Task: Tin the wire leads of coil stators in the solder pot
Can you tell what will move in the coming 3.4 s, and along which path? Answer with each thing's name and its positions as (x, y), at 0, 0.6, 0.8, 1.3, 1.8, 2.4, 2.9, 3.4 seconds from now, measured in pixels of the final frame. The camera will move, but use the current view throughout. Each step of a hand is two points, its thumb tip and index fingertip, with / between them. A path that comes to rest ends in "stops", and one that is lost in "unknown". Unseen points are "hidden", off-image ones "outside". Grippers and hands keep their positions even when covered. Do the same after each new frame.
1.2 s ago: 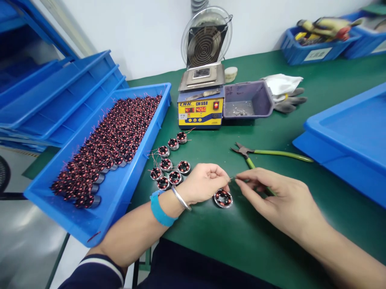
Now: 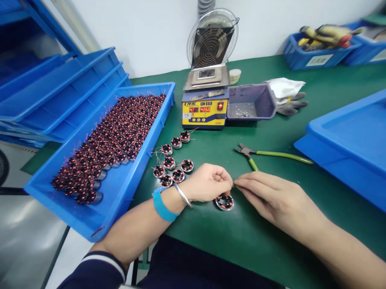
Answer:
copper-wound coil stator: (224, 201) (224, 203) (223, 202) (223, 203) (230, 191) (234, 186) (231, 28) (214, 46)
left hand: (230, 187)/(231, 187) (232, 191)/(232, 190) (231, 190)/(231, 190) (230, 191)/(230, 190) (231, 176)/(227, 175) (215, 152)/(206, 149) (226, 181)/(211, 160) (228, 188)/(212, 153)
right hand: (243, 185)/(235, 186) (237, 187)/(235, 189) (243, 189)/(234, 190) (239, 190)/(234, 191) (229, 194)/(232, 185) (224, 191)/(229, 182) (212, 38)/(219, 48) (201, 54)/(211, 52)

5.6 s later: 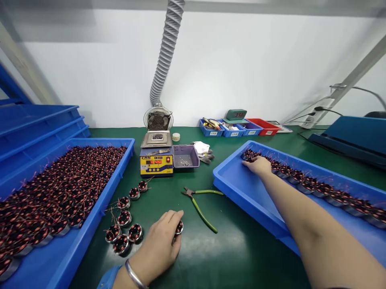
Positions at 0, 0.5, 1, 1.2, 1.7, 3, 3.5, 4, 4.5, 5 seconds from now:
copper-wound coil stator: (179, 228) (178, 228) (180, 239) (176, 236) (172, 238) (170, 236) (173, 237) (171, 239) stops
copper-wound coil stator: hidden hidden hidden hidden hidden (305, 190) (273, 179) (270, 166) (263, 163) (255, 160)
left hand: (173, 233)/(185, 214) (180, 242)/(181, 218) (177, 252)/(186, 231) (183, 241)/(183, 233) (187, 242)/(170, 232) (187, 239)/(175, 226) (186, 240)/(176, 228) (184, 243)/(176, 229) (184, 247)/(176, 231) (184, 250)/(176, 231)

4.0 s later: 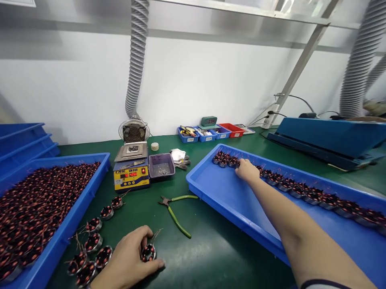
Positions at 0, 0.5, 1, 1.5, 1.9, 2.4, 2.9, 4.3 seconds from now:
copper-wound coil stator: (238, 165) (232, 163) (227, 161) (223, 160) hidden hidden hidden hidden
left hand: (159, 256)/(152, 242) (158, 260)/(152, 244) (158, 263)/(152, 244) (158, 262)/(153, 244) (158, 260)/(153, 244) (159, 261)/(153, 244) (159, 264)/(153, 244) (156, 257)/(153, 243)
right hand: (233, 165)/(237, 161) (229, 165)/(231, 158) (226, 162)/(228, 157) (221, 160)/(223, 154) (222, 161)/(224, 156) (221, 161)/(223, 156) (224, 158)/(226, 154) (298, 203)/(302, 201)

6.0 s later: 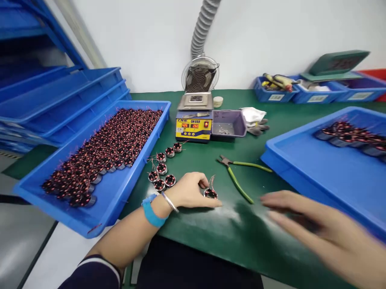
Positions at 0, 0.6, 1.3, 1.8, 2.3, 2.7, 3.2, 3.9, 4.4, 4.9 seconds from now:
copper-wound coil stator: (210, 194) (209, 195) (210, 198) (210, 199) (212, 201) stops
left hand: (219, 202)/(208, 188) (209, 185)/(209, 184) (214, 187)/(213, 184) (214, 187)/(213, 185) (215, 189)/(213, 182) (217, 187)/(214, 184) (216, 186)/(213, 182) (215, 186)/(214, 186) stops
right hand: (251, 205)/(248, 202) (209, 184)/(213, 192) (211, 182)/(212, 178) (216, 184)/(215, 181) (213, 181)/(216, 185) (218, 181)/(216, 182) (216, 179)/(217, 182) (217, 182)/(217, 186) (218, 184)/(217, 188) (217, 185)/(215, 189)

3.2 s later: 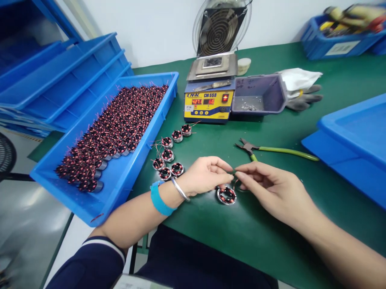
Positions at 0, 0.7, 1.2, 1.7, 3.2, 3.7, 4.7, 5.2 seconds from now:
copper-wound coil stator: (226, 195) (226, 196) (227, 198) (228, 199) (228, 205) (227, 203) (227, 195) (227, 196)
left hand: (233, 178)/(230, 173) (233, 178)/(231, 179) (234, 180)/(232, 180) (235, 182)/(231, 182) (238, 188)/(233, 186) (235, 186)/(231, 185) (242, 176)/(231, 178) (239, 176)/(232, 177)
right hand: (236, 171)/(234, 174) (237, 177)/(236, 178) (237, 178)/(235, 181) (236, 178)/(232, 182) (241, 184)/(241, 194) (248, 183)/(245, 184) (248, 178)/(237, 179) (247, 180)/(236, 182)

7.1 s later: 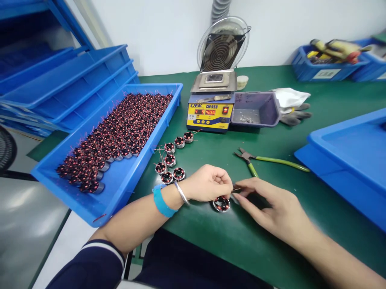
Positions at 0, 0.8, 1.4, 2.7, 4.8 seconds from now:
copper-wound coil stator: (221, 203) (223, 203) (230, 189) (235, 199) (217, 52)
left hand: (231, 191)/(230, 190) (232, 188)/(230, 188) (223, 152)/(211, 155) (217, 143)/(207, 154) (223, 197)/(210, 154)
right hand: (236, 190)/(233, 192) (252, 180)/(248, 185) (223, 192)/(226, 183) (227, 199)/(229, 194) (206, 60)/(216, 61)

